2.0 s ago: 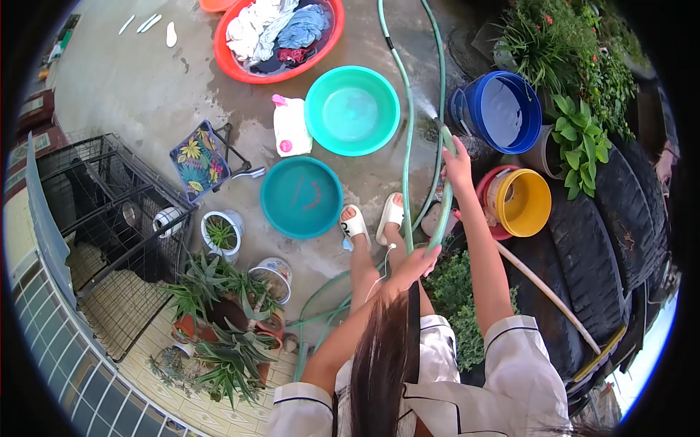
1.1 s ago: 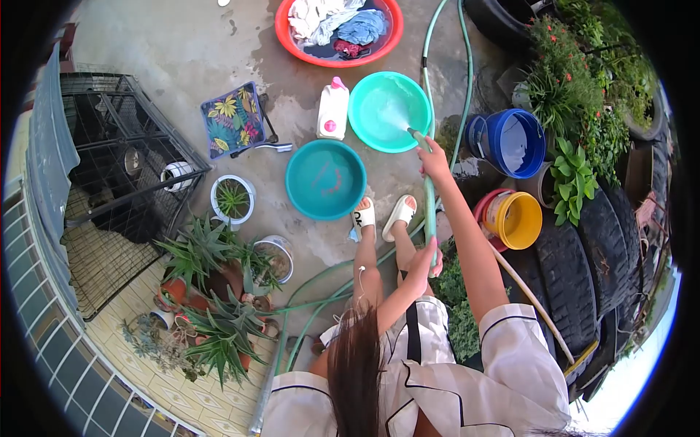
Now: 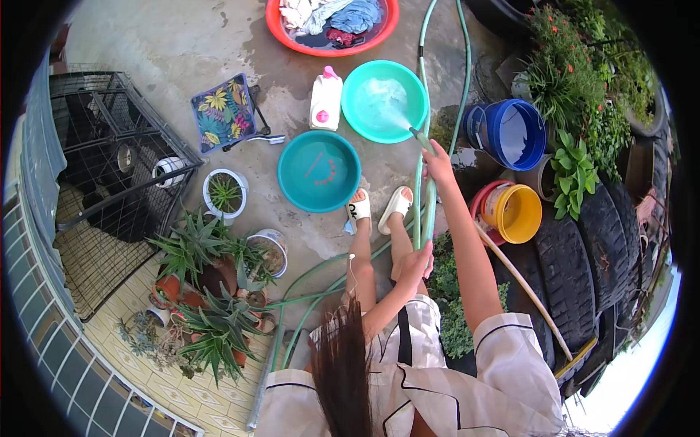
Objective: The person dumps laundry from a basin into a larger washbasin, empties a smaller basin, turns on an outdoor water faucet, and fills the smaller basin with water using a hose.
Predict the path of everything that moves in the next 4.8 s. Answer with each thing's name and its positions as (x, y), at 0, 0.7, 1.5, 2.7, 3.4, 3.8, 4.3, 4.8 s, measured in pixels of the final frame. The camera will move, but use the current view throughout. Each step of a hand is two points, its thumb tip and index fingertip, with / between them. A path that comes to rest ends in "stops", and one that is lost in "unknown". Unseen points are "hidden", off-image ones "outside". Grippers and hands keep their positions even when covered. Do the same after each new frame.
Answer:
green garden hose: (431, 205) (433, 208) (424, 209) (470, 182) (473, 168) (468, 152) (458, 143) (457, 152)
left hand: (428, 241)/(429, 265) (429, 245)/(428, 265) (421, 244)/(421, 265) (463, 209)/(449, 206) (419, 165)/(413, 171) (404, 141)/(399, 150) (381, 134)/(380, 139) (391, 125)/(393, 132)
right hand: (422, 150)/(430, 141) (428, 153)/(436, 145) (421, 153)/(419, 157) (471, 137)/(472, 131) (455, 121)/(454, 113) (443, 113)/(442, 103) (432, 116)/(430, 108) (434, 123)/(434, 115)

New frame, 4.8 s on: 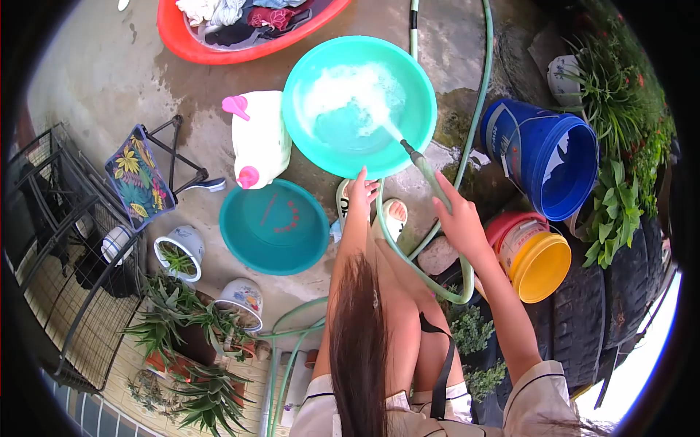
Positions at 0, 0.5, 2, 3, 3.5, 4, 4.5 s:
green garden hose: (468, 279) (486, 285) (488, 292) (435, 294) (414, 302) (406, 303) (406, 310)
light green plastic basin: (360, 107) (378, 86) (379, 125) (356, 134) stops
left hand: (363, 166)/(369, 173) (378, 134)/(374, 140) (364, 185)/(365, 194) (434, 303)/(447, 288) (431, 323)/(436, 324) (416, 312)/(428, 331) (420, 313)/(430, 325)
right hand: (436, 205)/(438, 180) (469, 195)/(473, 168) (471, 217)/(472, 192) (410, 219)/(414, 195) (395, 242)/(405, 217) (393, 242)/(405, 220) (401, 241)/(413, 238)

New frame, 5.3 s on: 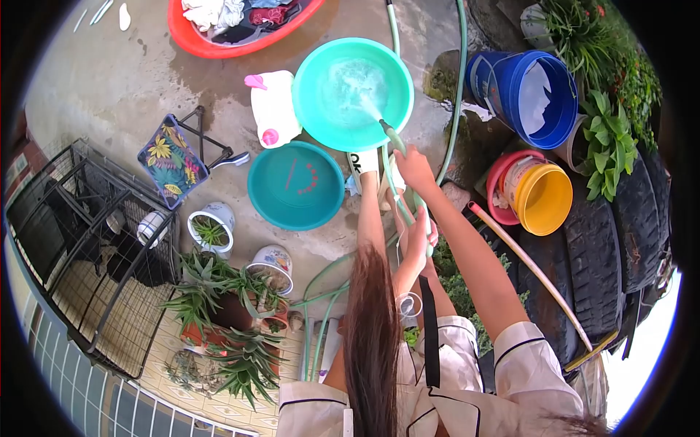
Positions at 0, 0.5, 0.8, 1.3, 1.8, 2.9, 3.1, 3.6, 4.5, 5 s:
green garden hose: (417, 201) (416, 200) (416, 200) (418, 195) (417, 192) (425, 192) stops
left hand: (419, 208)/(431, 226) (418, 207)/(430, 225) (418, 205)/(430, 223) (419, 201)/(432, 220) (418, 196)/(433, 218) (426, 197)/(439, 219) (425, 197)/(439, 218) (425, 194)/(438, 215) (433, 194)/(441, 210) (434, 196)/(442, 212)
right hand: (396, 151)/(407, 154) (393, 150)/(404, 154) (393, 150)/(403, 153) (398, 146)/(407, 152) (396, 141)/(406, 146) (405, 142)/(413, 147) (404, 143)/(413, 148) (403, 141)/(411, 147) stops

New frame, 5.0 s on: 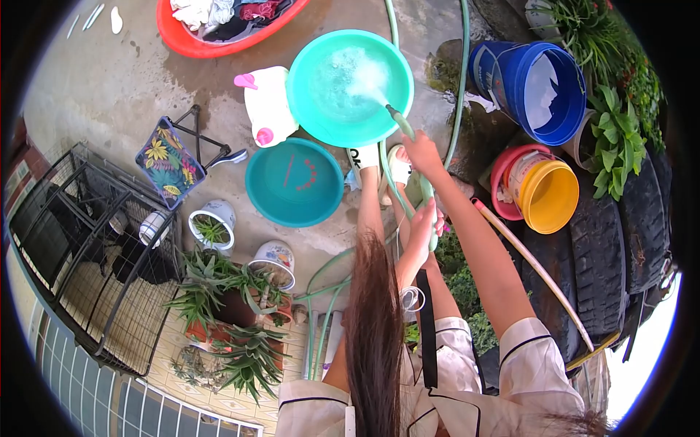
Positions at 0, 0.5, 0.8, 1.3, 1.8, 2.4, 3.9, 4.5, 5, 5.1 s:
green garden hose: (425, 190) (425, 192) (423, 192) (427, 193) (425, 195) (420, 198) (389, 199) (379, 187) (383, 181) (384, 180)
left hand: (431, 199)/(440, 216) (428, 201)/(438, 218) (428, 202)/(437, 220) (432, 203)/(440, 222) (430, 206)/(437, 224) (425, 209)/(432, 227) (396, 205)/(411, 206) (386, 194)/(402, 189) (390, 186)/(407, 191) (391, 185)/(406, 196)
right hand: (405, 137)/(412, 141) (407, 140)/(412, 144) (405, 140)/(410, 145) (412, 141)/(418, 146) (411, 147)/(417, 153) (407, 151)/(411, 158) (354, 155)/(365, 155) (341, 142)/(351, 145) (343, 130)/(352, 134) (346, 128)/(356, 130)

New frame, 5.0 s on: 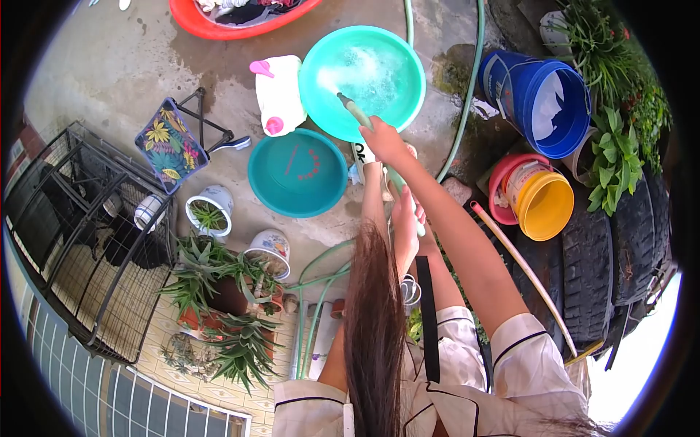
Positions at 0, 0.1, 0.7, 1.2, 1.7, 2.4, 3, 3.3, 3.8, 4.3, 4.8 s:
green garden hose: (398, 181) (399, 181) (416, 179) (423, 189) (419, 188) (426, 188) (422, 185) (422, 185) (423, 186) (423, 187) (427, 192)
left hand: (405, 187)/(420, 193) (407, 186)/(419, 198) (419, 189)/(427, 203) (425, 200)/(430, 215) (423, 199)/(430, 212) (431, 199)/(436, 215) (427, 196)/(433, 213) (427, 195)/(432, 212) (427, 197)/(432, 213) (427, 198)/(433, 215) (431, 204)/(436, 218)
right hand: (362, 128)/(370, 132) (365, 126)/(373, 128) (399, 119)/(404, 123) (413, 139)/(415, 147) (400, 139)/(404, 145) (412, 142)/(413, 154) (409, 140)/(410, 154) (409, 140)/(410, 153) (410, 141)/(411, 155) (411, 142)/(411, 156) (413, 145)/(415, 159)

